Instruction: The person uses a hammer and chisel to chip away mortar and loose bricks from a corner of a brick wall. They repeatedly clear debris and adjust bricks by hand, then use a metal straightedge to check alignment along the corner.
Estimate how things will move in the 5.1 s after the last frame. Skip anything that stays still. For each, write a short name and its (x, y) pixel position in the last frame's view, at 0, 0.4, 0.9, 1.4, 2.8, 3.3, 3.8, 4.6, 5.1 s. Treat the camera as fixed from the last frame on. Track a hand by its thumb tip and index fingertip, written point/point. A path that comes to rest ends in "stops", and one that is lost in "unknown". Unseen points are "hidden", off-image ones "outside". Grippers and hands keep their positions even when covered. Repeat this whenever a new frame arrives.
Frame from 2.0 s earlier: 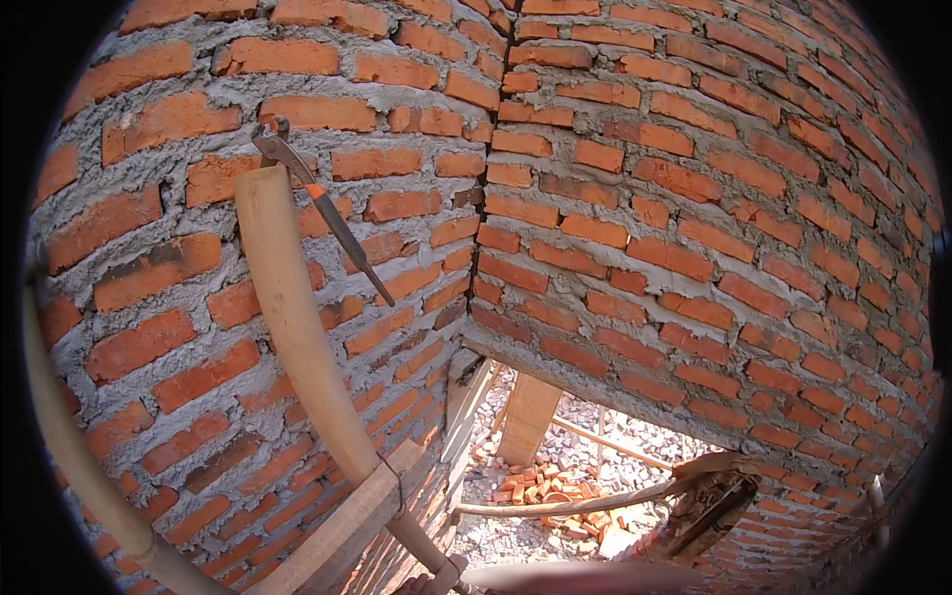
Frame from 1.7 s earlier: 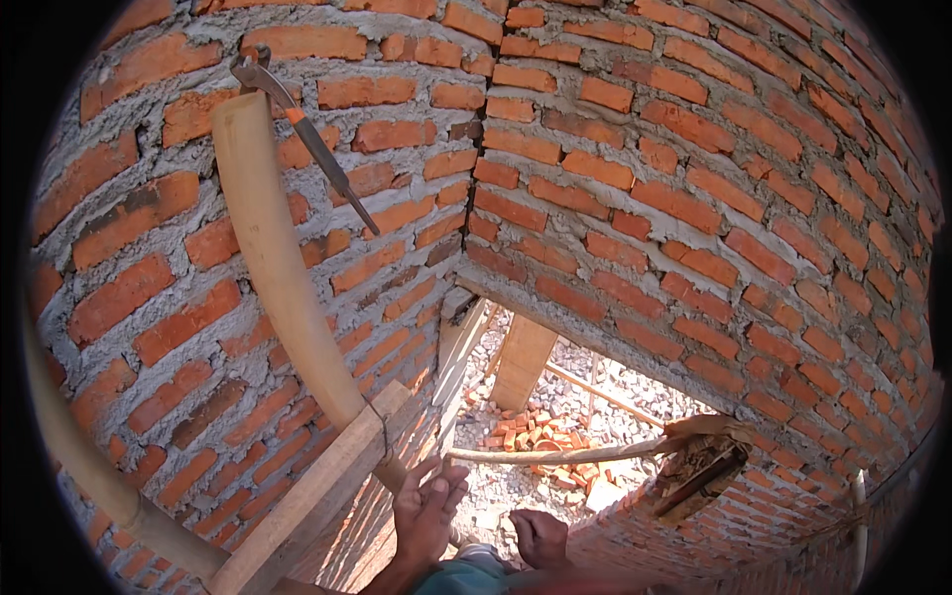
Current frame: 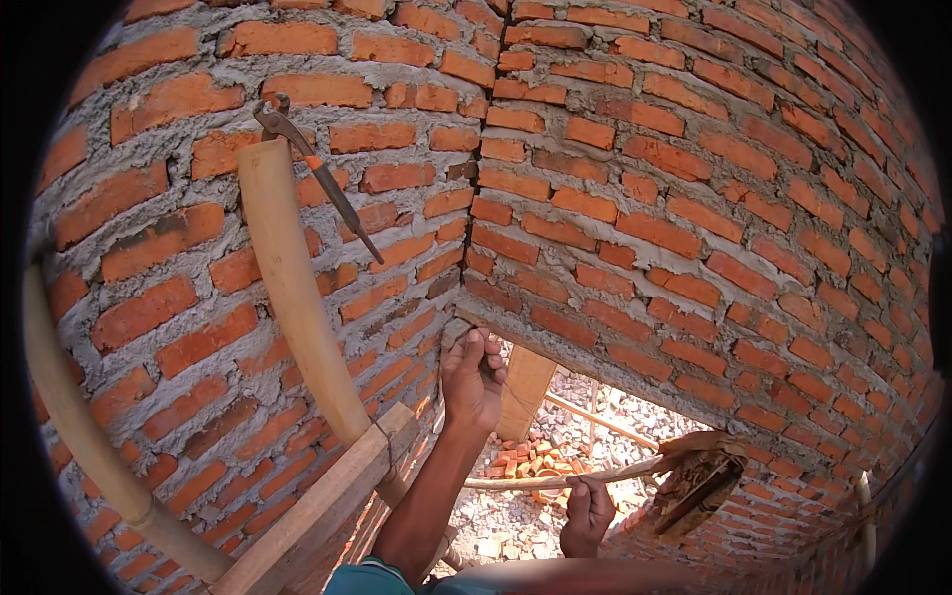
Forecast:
thin metal tie wire: (538, 416) (527, 433) (527, 434) hidden (554, 415) (534, 384) (512, 344) (523, 299) (544, 271)
left hand: (472, 328)/(484, 332) (485, 355)/(494, 362) (455, 368)/(464, 371) (454, 361)/(457, 356) (515, 360)/(524, 381) (494, 324)/(514, 337) (447, 293)/(461, 289) (475, 197)/(475, 193) (502, 209)/(499, 206)
right hand: (579, 485)/(571, 479) (565, 524)/(546, 536) (572, 493)/(560, 498) (561, 508)/(555, 503) (588, 476)/(573, 471) (552, 450)/(547, 438) (552, 406)/(545, 394) (551, 381)/(546, 366) (593, 349)/(592, 336)

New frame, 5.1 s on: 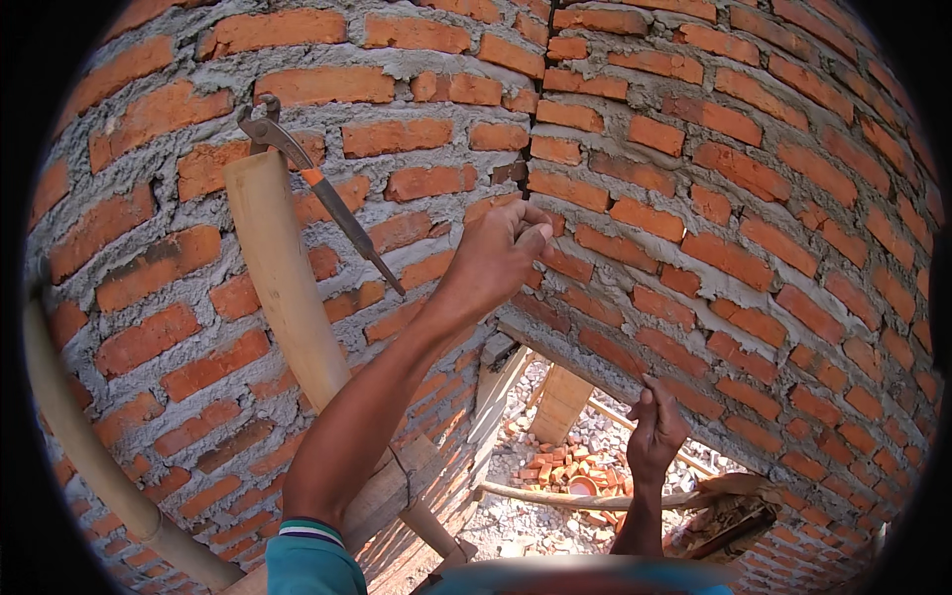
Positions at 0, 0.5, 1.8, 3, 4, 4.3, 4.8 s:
thin metal tie wire: (598, 305) (565, 318) (549, 353) (548, 329) (531, 336) (524, 353) (507, 357)
left hand: (552, 231)/(549, 226) (549, 230)/(538, 243) (516, 271)/(534, 271) (487, 242)/(511, 231) (476, 238)/(498, 241) (492, 237)/(505, 248) (462, 226)/(468, 247)
right hand: (644, 394)/(644, 380) (563, 417)/(552, 409) (563, 429)/(564, 409) (594, 409)/(593, 390) (568, 417)/(562, 398) (610, 398)/(612, 380) (583, 421)/(578, 408)

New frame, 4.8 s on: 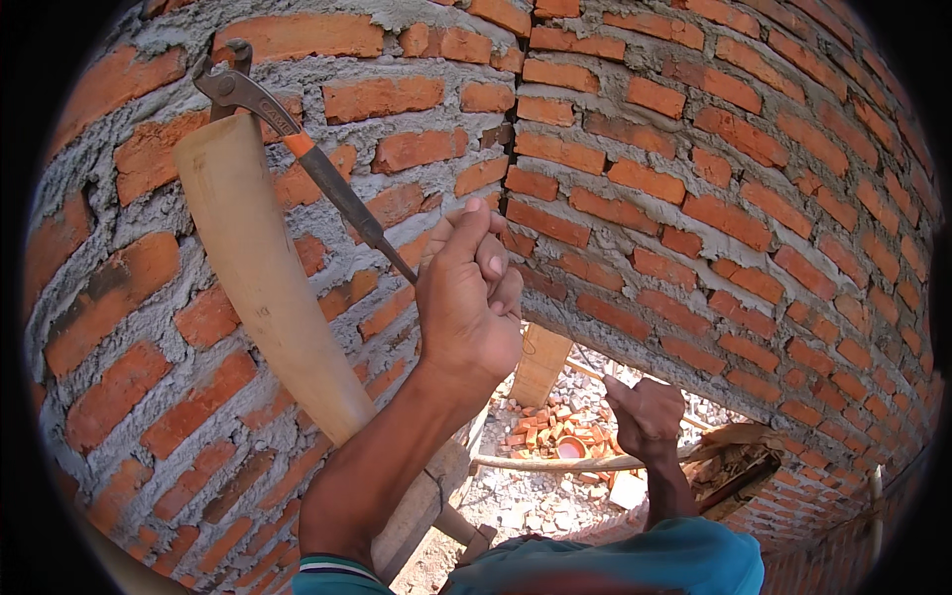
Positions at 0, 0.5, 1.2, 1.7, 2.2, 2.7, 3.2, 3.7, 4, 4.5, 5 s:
thin metal tie wire: (533, 339) (561, 339) (553, 375) (582, 360) (570, 338) (570, 338) (560, 356) (590, 333) (623, 312) (619, 236) (604, 219)
left hand: (477, 197)/(485, 221) (494, 205)/(476, 206) (516, 246)/(480, 203) (558, 268)/(560, 285) (516, 258)/(528, 265) (512, 248)/(530, 250) (511, 249)/(531, 273) (538, 243)/(548, 240) (568, 308)/(566, 297) (585, 440)/(591, 424) (583, 453)/(587, 443)
right hand: (606, 393)/(605, 382) (606, 438)/(606, 425) (581, 468)/(595, 451) (596, 457)/(605, 437) (611, 432)/(615, 419) (611, 429)/(616, 411) (603, 441)/(599, 428) (624, 431)/(618, 418) (679, 330)/(682, 309) (670, 97)/(659, 89) (627, 51)/(634, 52)

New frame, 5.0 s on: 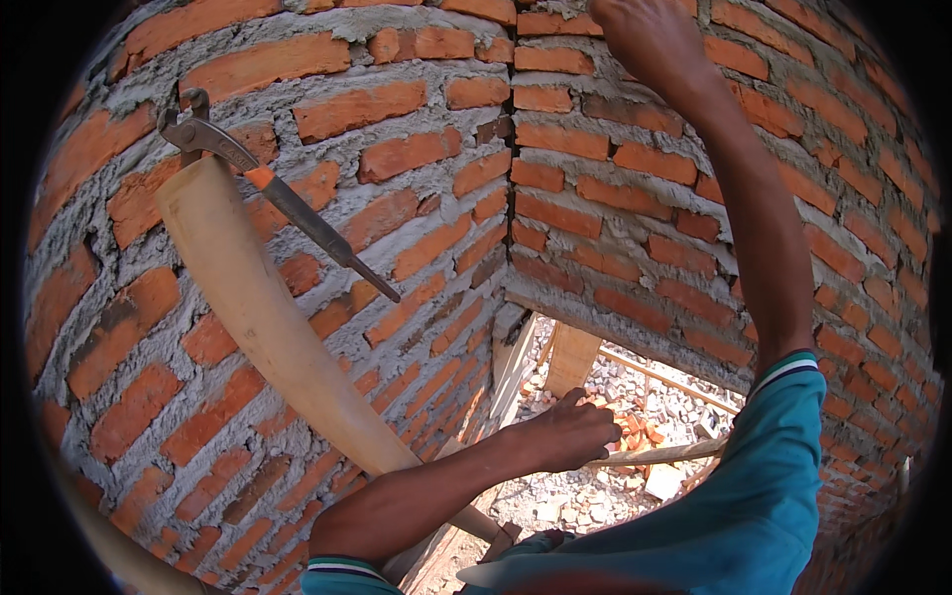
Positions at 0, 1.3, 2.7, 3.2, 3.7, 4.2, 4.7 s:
left hand: (601, 453)/(606, 443) (593, 466)/(593, 459) (586, 465)/(594, 454) stops
right hand: (614, 26)/(622, 26) (579, 25)/(580, 29) outside (563, 64)/(569, 69) (587, 64)/(588, 58) (611, 28)/(607, 25) (558, 16)/(555, 13)

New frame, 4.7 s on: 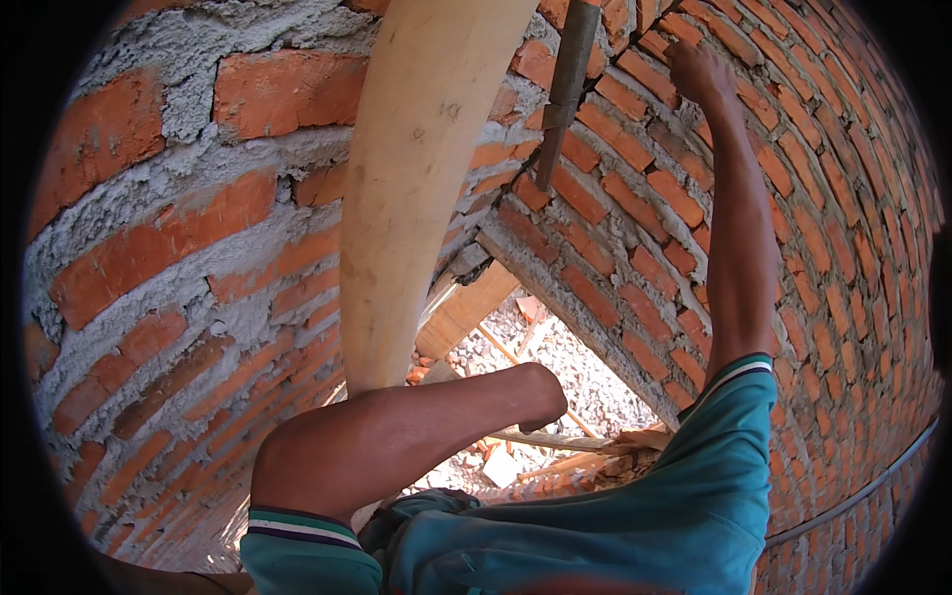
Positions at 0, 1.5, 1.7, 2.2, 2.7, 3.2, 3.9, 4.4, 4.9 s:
thin metal tie wire: hidden hidden hidden hidden hidden hidden (687, 214) (653, 291) (643, 337)
left hand: (520, 419)/(523, 416) (522, 423)/(523, 421) (516, 421)/(519, 419) (513, 423)/(517, 418) (505, 426)/(509, 419) (504, 425)/(507, 420) (625, 260)/(619, 253) (641, 247)/(634, 274) (616, 312)/(601, 319)
right hand: (679, 55)/(675, 50) (649, 66)/(646, 61) (639, 63)/(642, 53) (632, 67)/(635, 63) (643, 59)/(647, 62) (657, 33)/(660, 34) (748, 202)/(745, 193) (675, 330)/(679, 321) (680, 366)/(661, 361)

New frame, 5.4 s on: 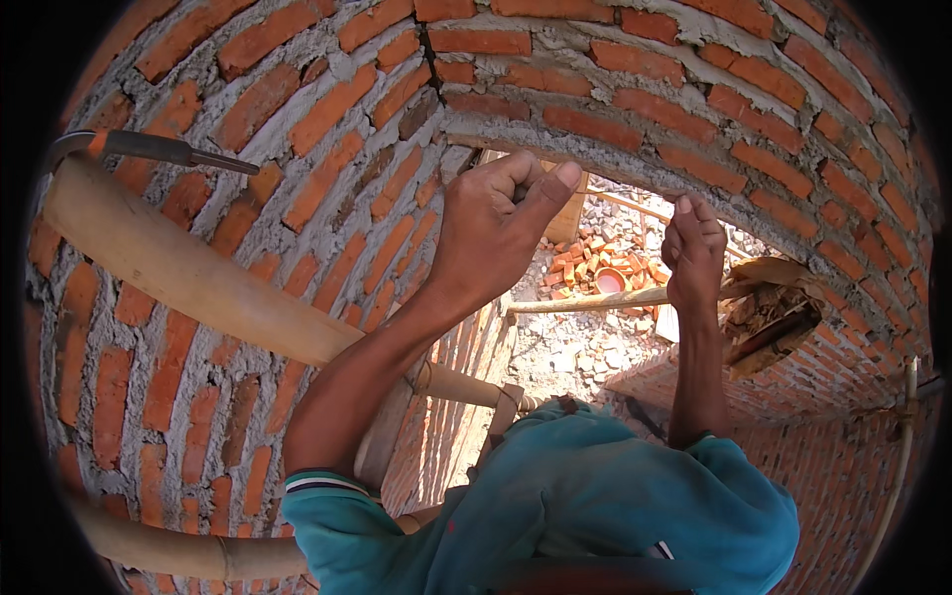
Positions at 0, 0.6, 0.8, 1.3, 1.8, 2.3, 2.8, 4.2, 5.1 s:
thin metal tie wire: (628, 195) (568, 194) (563, 196) (546, 201) (532, 182) (531, 181) (520, 170) hidden hidden
left hand: (565, 171)/(536, 214) (502, 124)/(509, 119) (499, 127)/(513, 121) (457, 97)/(477, 106) (462, 91)/(485, 105) (499, 110)/(499, 138) (449, 85)/(461, 105) (529, 376)/(535, 367) (526, 372)/(533, 367)
right hand: (684, 199)/(666, 197) (610, 273)/(587, 288) (597, 283)/(580, 302) (606, 295)/(587, 311) (588, 293)/(568, 314) (570, 222)/(547, 214) (573, 226)/(553, 228) unknown

